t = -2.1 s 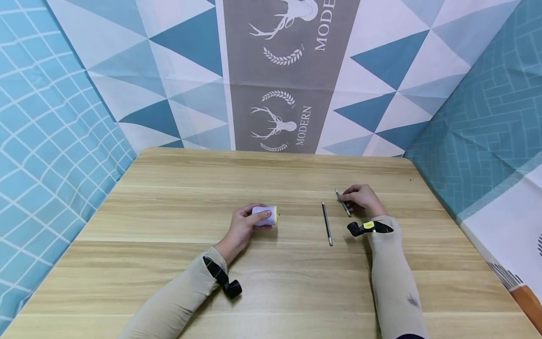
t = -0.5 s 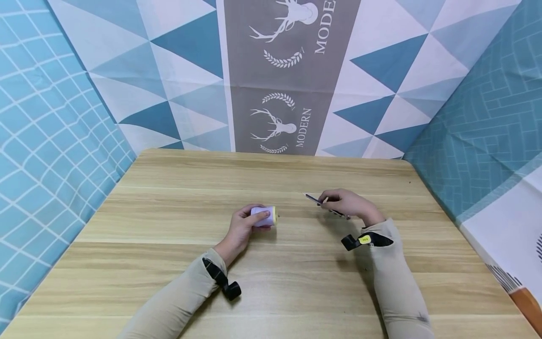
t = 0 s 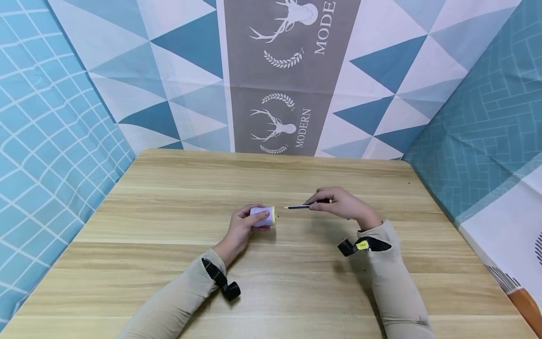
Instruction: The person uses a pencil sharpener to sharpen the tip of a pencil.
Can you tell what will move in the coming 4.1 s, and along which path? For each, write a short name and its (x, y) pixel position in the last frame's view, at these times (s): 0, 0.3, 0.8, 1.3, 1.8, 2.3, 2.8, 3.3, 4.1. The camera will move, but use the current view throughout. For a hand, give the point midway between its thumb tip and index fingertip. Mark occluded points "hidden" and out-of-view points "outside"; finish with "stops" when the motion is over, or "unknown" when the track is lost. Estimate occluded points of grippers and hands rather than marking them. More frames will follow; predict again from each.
black striped pencil: (308, 206) (302, 213) (294, 217) stops
right hand: (305, 208) (295, 215) (280, 219) (277, 223) (277, 220) (279, 222) (277, 216) (280, 216) (279, 220)

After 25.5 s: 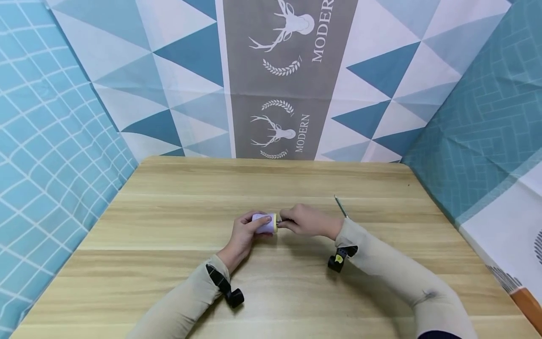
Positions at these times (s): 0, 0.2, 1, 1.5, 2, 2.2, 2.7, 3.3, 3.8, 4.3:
purple pencil sharpener with yellow cap: (265, 223) (264, 223) (265, 222) (265, 223) (265, 223) (264, 222) (264, 222) (264, 221) (261, 217) (255, 213)
black striped pencil: (294, 222) (294, 222) (294, 222) (294, 222) (295, 222) (296, 221) (304, 220) (334, 207) (356, 207) (359, 215)
left hand: (263, 219) (263, 219) (263, 218) (262, 219) (264, 219) (262, 218) (261, 218) (263, 217) (259, 214) (252, 212)
right hand: (278, 228) (278, 227) (277, 225) (277, 226) (278, 226) (282, 225) (294, 223) (322, 201) (347, 199) (350, 206)

